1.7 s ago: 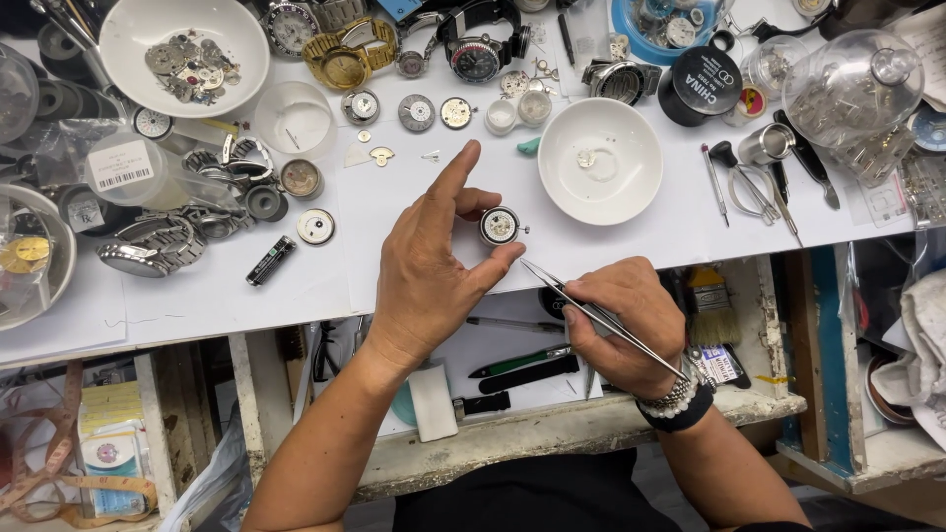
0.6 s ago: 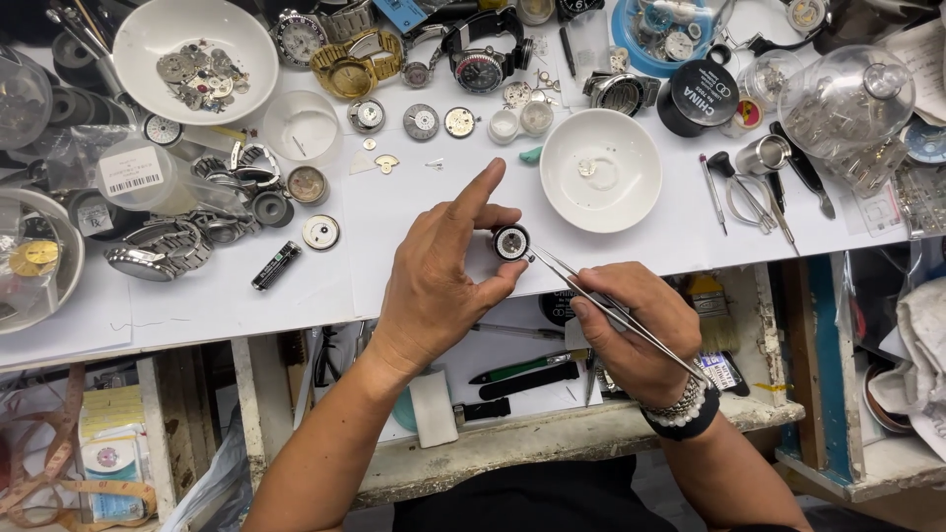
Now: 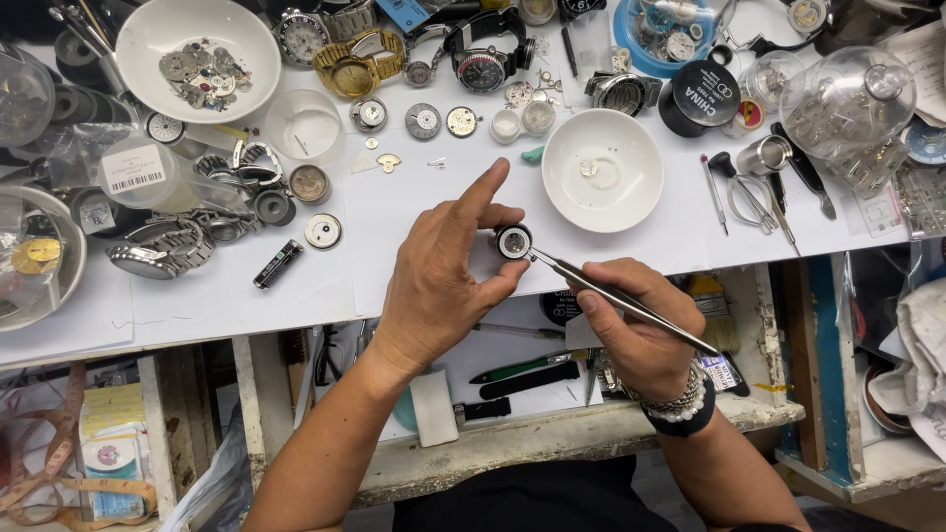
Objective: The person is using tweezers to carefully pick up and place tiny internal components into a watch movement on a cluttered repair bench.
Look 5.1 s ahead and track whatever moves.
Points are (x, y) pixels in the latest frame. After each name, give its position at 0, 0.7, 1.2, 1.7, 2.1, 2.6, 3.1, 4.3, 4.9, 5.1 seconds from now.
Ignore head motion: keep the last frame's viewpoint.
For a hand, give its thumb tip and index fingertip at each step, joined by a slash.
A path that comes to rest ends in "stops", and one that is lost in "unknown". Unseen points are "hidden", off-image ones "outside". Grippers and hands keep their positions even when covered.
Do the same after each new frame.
steel tweezers: (627, 303) (688, 253) (536, 119) (595, 147) (617, 298) (600, 313) (593, 312) (598, 312) (665, 268) (669, 277)
thin white date ring: (514, 242) (561, 190) (453, 124) (425, 120) stops
left hand: (517, 263)/(498, 173) (522, 263)/(421, 168) (461, 258)/(315, 158) (488, 264)/(364, 148) (524, 267)/(474, 157) (518, 258)/(483, 155) (519, 257)/(484, 157) (531, 263)/(481, 158) stops
right hand: (584, 295)/(591, 267) (645, 239)/(656, 223) (470, 119)/(485, 117) (529, 130)/(546, 114) (579, 286)/(590, 261) (566, 296)/(569, 283) (565, 298)/(564, 286) (563, 295)/(570, 278) (635, 247)/(651, 232) (636, 256)/(653, 239)

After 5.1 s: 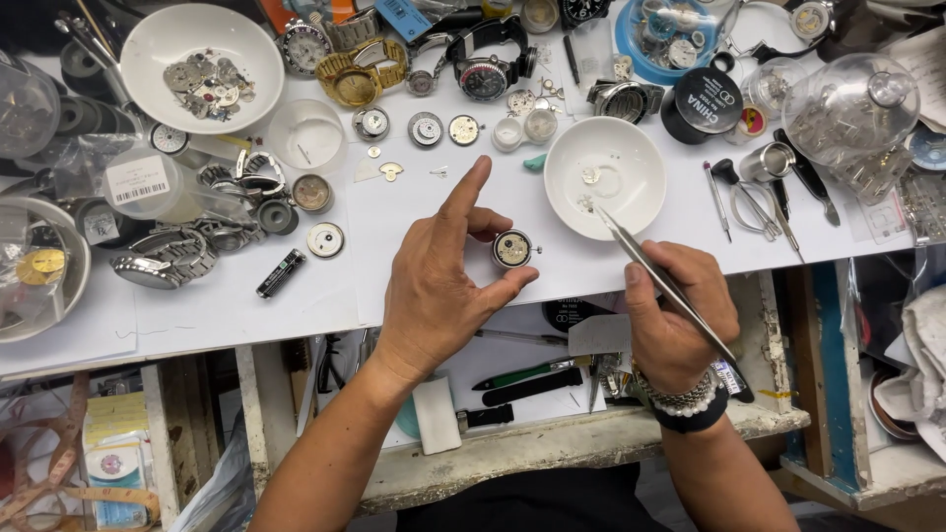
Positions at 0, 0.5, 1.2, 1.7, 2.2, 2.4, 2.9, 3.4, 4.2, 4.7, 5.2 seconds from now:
steel tweezers: (668, 285) (680, 267) (668, 255) (740, 221) (684, 251) (686, 258) (614, 299) stops
tiny silver watch plate: (585, 204) (585, 204) (583, 203) (655, 179) (589, 201) (596, 194) (518, 240) (516, 242) (515, 241) (514, 241) hidden
left hand: (533, 275)/(482, 170) (532, 273)/(486, 170) (530, 273)/(487, 172) (527, 272)/(486, 172) (528, 274)/(486, 171) (531, 274)/(485, 171) (517, 271)/(488, 165) stops
right hand: (635, 264)/(652, 248) (645, 249)/(660, 231) (633, 240)/(645, 222) (735, 212)/(732, 215) (649, 232)/(663, 223) (654, 236)/(669, 229) (576, 288)/(589, 268) stops

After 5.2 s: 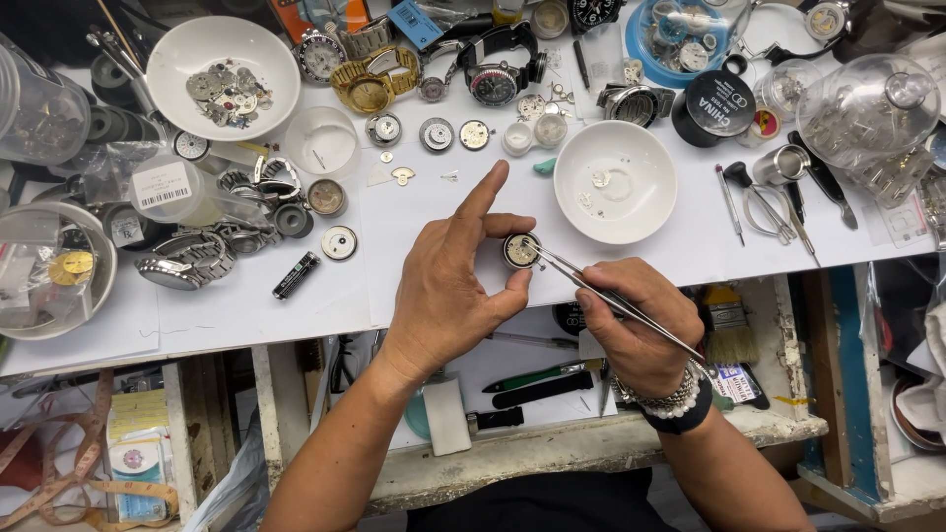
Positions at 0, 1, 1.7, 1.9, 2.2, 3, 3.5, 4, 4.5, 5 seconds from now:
steel tweezers: (621, 304) (620, 317) (623, 315) (670, 295) (668, 308) (616, 327) (618, 326) (542, 337) (530, 333) (665, 282)
left hand: (521, 275)/(498, 171) (528, 274)/(498, 173) (527, 275)/(498, 174) (527, 274)/(497, 174) (531, 273)/(498, 173) (534, 271)/(498, 175) (535, 272)/(499, 175) (439, 236)/(424, 147) (445, 237)/(428, 151) (496, 258)/(460, 160)
right hand: (583, 289)/(592, 273) (582, 303)/(592, 284) (588, 299)/(599, 281) (633, 273)/(645, 258) (632, 289)/(644, 270) (580, 313)/(585, 299) (583, 311)/(590, 298) (512, 325)/(522, 313) (504, 316)/(510, 310) (637, 263)/(653, 254)

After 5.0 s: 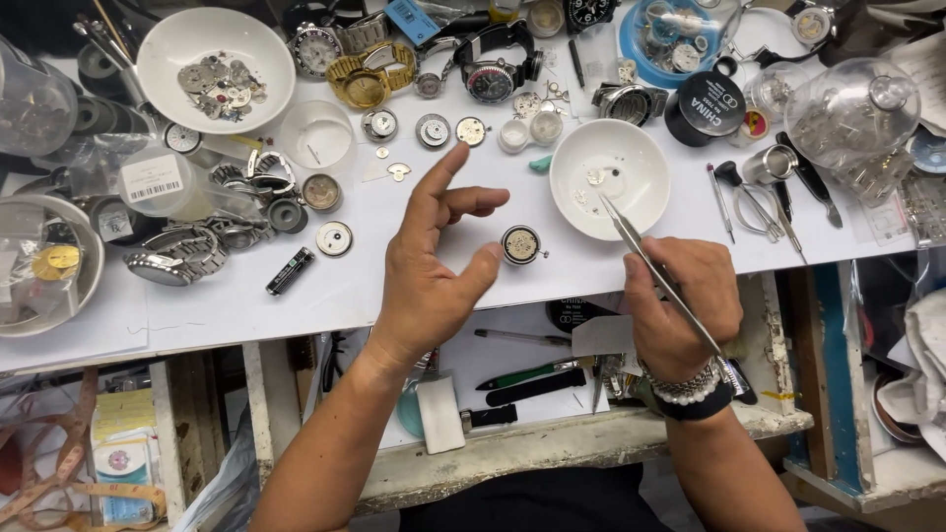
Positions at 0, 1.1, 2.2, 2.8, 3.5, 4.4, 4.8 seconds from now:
steel tweezers: (661, 275) (597, 320) (600, 320) stops
left hand: (495, 250)/(460, 152) (525, 264)/(502, 169) stops
right hand: (633, 257)/(648, 247) (572, 305)/(576, 290) stops

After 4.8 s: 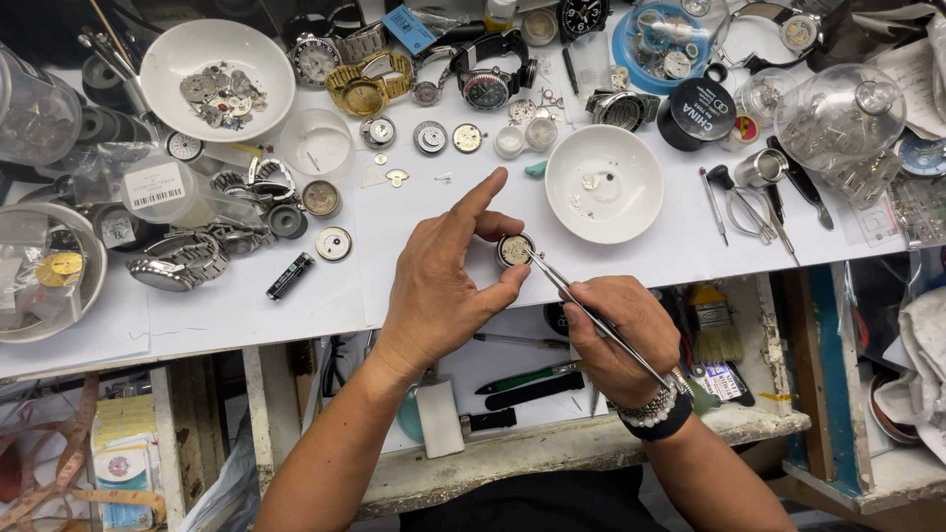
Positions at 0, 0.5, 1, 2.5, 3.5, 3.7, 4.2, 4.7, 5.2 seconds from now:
steel tweezers: (597, 319) (650, 288) (587, 326) (598, 315) (577, 258) (575, 254) (566, 245) (567, 246) (570, 254)
right hand: (570, 303)/(575, 291) (622, 263)/(629, 254) (562, 316)/(567, 293) (578, 304)/(578, 283) (546, 254)/(545, 247) (542, 255)/(544, 247) (530, 243)/(537, 239) (533, 239)/(546, 246) (537, 252)/(539, 241)

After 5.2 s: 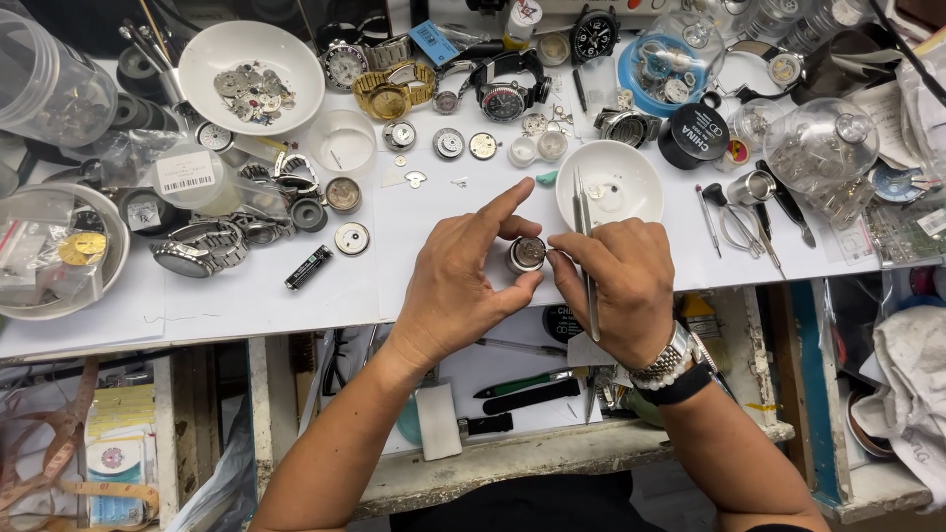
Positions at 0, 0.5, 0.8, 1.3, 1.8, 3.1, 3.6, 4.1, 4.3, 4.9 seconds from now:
steel tweezers: (585, 253) (590, 254) (586, 258) (589, 249) (586, 256) (727, 288) (720, 225) (690, 245) stops
thin red-capped screwdriver: (709, 220) (709, 220) (709, 220) (709, 220) (709, 220) (709, 220) (702, 211) (697, 205) (742, 190) (575, 227)
left hand: (536, 275)/(528, 186) (536, 280)/(527, 186) (536, 276)/(527, 187) (538, 272)/(533, 190) (537, 273)/(527, 187) (545, 268)/(519, 180) (553, 264)/(514, 175) (547, 266)/(515, 175) (549, 273)/(515, 175) (542, 270)/(506, 175)
right hand: (554, 250)/(557, 239) (559, 245)/(559, 250) (555, 244)/(555, 253) (559, 246)/(558, 234) (552, 253)/(556, 247) (694, 264)/(710, 237) (698, 229)/(719, 216) (718, 214)/(714, 188) (734, 200)/(734, 183) (565, 237)/(606, 201)

